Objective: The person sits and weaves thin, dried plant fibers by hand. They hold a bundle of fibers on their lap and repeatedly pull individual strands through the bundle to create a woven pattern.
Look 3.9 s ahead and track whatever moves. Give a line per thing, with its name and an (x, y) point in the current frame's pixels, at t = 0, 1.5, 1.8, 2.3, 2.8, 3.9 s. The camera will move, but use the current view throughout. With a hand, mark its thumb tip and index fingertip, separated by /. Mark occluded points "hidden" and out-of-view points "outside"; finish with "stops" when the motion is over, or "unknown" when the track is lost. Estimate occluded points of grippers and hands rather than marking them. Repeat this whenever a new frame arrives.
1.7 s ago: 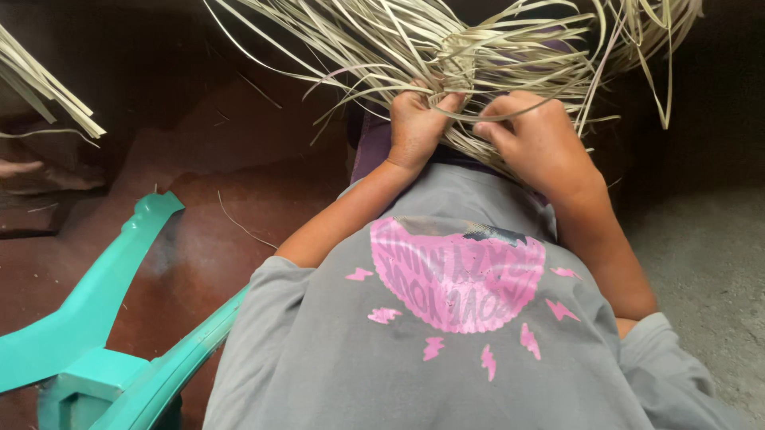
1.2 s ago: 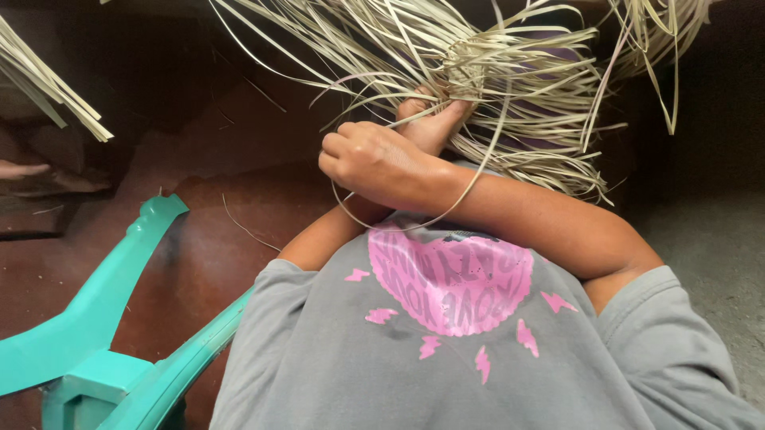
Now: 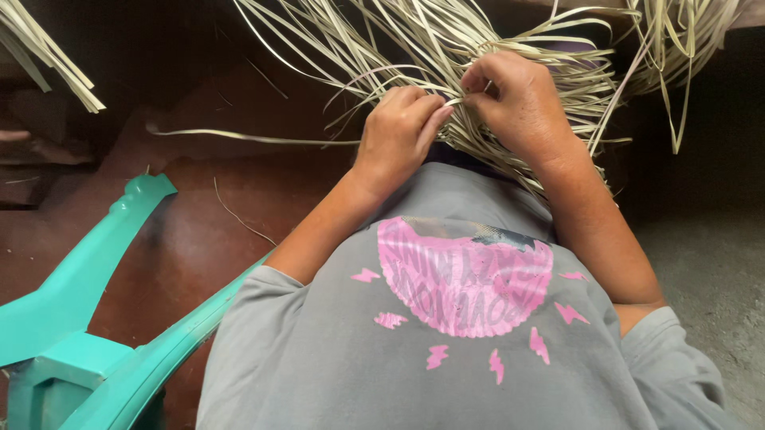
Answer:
partly woven bundle of dried plant fibers: (476, 74) (479, 80) (480, 82) (493, 92) (500, 95) (501, 98)
left hand: (446, 108)/(441, 104) (457, 117)/(464, 112) (463, 120)/(465, 126) (471, 114)/(471, 112) (468, 118)/(475, 117) (479, 120)/(483, 119)
right hand: (472, 99)/(469, 90) (463, 98)/(464, 97) (474, 101)/(455, 103) (481, 154)/(487, 149) (488, 137)/(500, 126) (485, 150)/(490, 148)

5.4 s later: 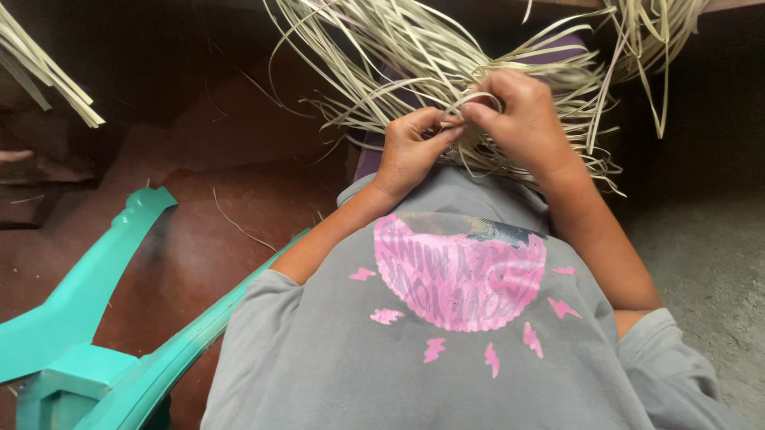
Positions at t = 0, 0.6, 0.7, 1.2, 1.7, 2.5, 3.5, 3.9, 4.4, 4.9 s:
right hand: (470, 110)/(471, 106) (469, 168)/(466, 161) (469, 164)/(466, 154) (479, 140)/(488, 155) (470, 134)/(472, 126) (471, 120)/(477, 117) (484, 137)/(490, 135) (479, 147)/(494, 156) (476, 144)/(477, 137) (468, 127)/(472, 109)

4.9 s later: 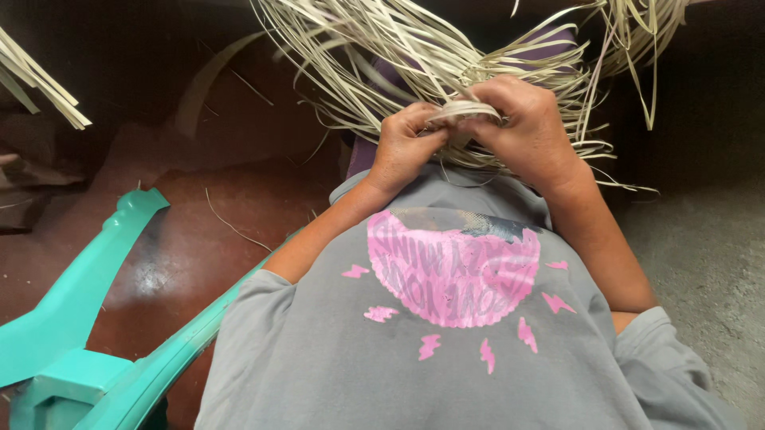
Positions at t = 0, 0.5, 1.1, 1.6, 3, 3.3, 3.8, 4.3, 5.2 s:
left hand: (447, 132)/(458, 122) (455, 125)/(453, 119) (456, 124)/(449, 121) (461, 128)/(459, 124) (459, 124)/(450, 106) (466, 120)/(457, 113) (455, 121)/(449, 119) (451, 109)/(450, 96) (389, 64)/(383, 51)
right hand: (460, 122)/(464, 104) (464, 162)/(470, 156) (476, 146)/(494, 153) (460, 148)/(464, 148) (476, 144)/(483, 152) (469, 156)/(473, 147) (609, 74)/(642, 41) (454, 172)/(466, 164) (449, 166)/(456, 168)

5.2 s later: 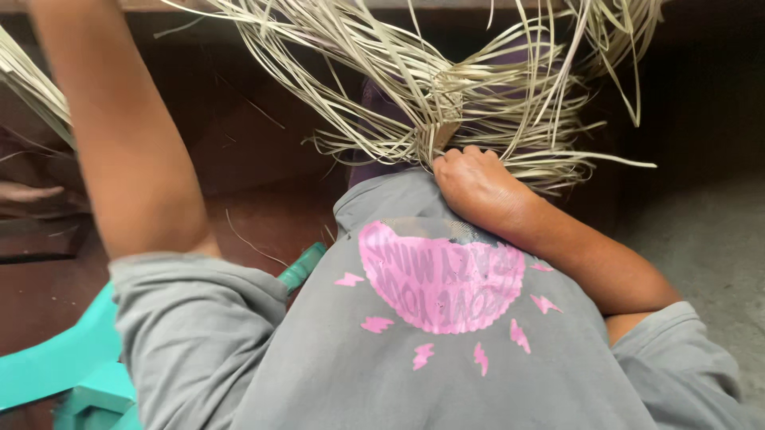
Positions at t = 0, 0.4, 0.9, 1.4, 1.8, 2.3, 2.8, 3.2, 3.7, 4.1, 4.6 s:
partly woven bundle of dried plant fibers: (447, 100) (451, 99) (447, 77) (449, 79) (445, 85) (451, 84) (452, 80) (445, 81) (438, 76) (436, 80) (431, 85)
left hand: (368, 84)/(363, 73) (443, 129)/(432, 117) (436, 99)/(428, 87) (440, 106)/(438, 96) (448, 107)/(446, 99) (442, 104)/(436, 97) (435, 104)/(408, 88) (438, 192)/(401, 196) (416, 101)/(421, 100) (416, 114)/(414, 116) (221, 76)/(219, 55)
right hand: (441, 175)/(448, 176) (441, 168)/(447, 169) (500, 161)/(507, 149) (476, 116)/(474, 107) (442, 70)/(436, 71) (479, 96)/(476, 97) (356, 173)/(316, 183) (445, 103)/(435, 95) (440, 98)/(434, 91) (440, 109)/(434, 108) (428, 108)/(429, 109)

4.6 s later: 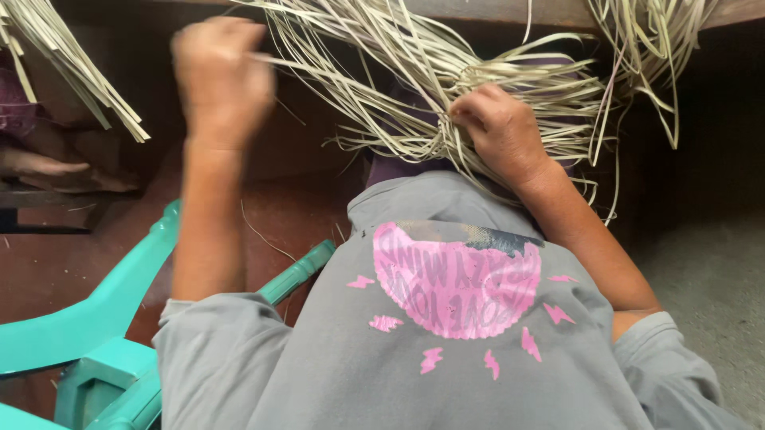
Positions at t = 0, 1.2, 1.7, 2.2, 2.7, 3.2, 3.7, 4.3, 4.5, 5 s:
partly woven bundle of dried plant fibers: (461, 93) (466, 99) (466, 98) (462, 100) (463, 103) (460, 104) (458, 105) (456, 104) (453, 103) (461, 110)
left hand: (260, 68)/(261, 48) (449, 125)/(448, 122) (452, 125)/(449, 121) (455, 124)/(455, 124) (454, 133)/(459, 129) (452, 131)/(455, 130) (448, 134)/(452, 126) (442, 135)/(449, 128) (434, 135)/(433, 136) (441, 144)/(442, 141)
right hand: (456, 115)/(457, 116) (457, 110)/(454, 107) (461, 110)/(459, 109) (460, 95)/(462, 94) (465, 130)/(470, 123) (462, 130)/(467, 121) (462, 128)/(463, 124) (462, 124)/(461, 118) (449, 115)/(442, 110) (465, 133)/(435, 90)

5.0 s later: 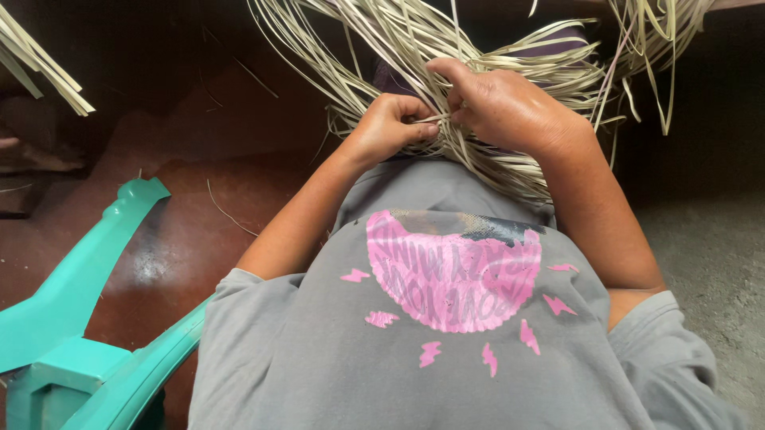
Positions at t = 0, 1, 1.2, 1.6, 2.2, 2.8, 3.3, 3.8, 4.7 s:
partly woven bundle of dried plant fibers: (461, 93) (469, 87) (471, 86) (472, 89) (481, 88) (482, 89) (484, 92) (488, 62) (488, 68)
left hand: (437, 130)/(438, 126) (447, 110)/(449, 110) (445, 112)/(449, 109) (432, 112)/(442, 110) (462, 119)/(453, 134) (459, 121)/(464, 123) (467, 123)/(466, 127) (470, 103)/(471, 106) (460, 106)/(469, 97)
right hand: (466, 120)/(434, 71) (469, 89)/(473, 62) (474, 99)/(476, 63) (471, 109)/(472, 66) (473, 105)/(482, 63) (481, 131)/(485, 125) (515, 140)/(520, 138) (469, 111)/(474, 124) (472, 117)/(469, 113)

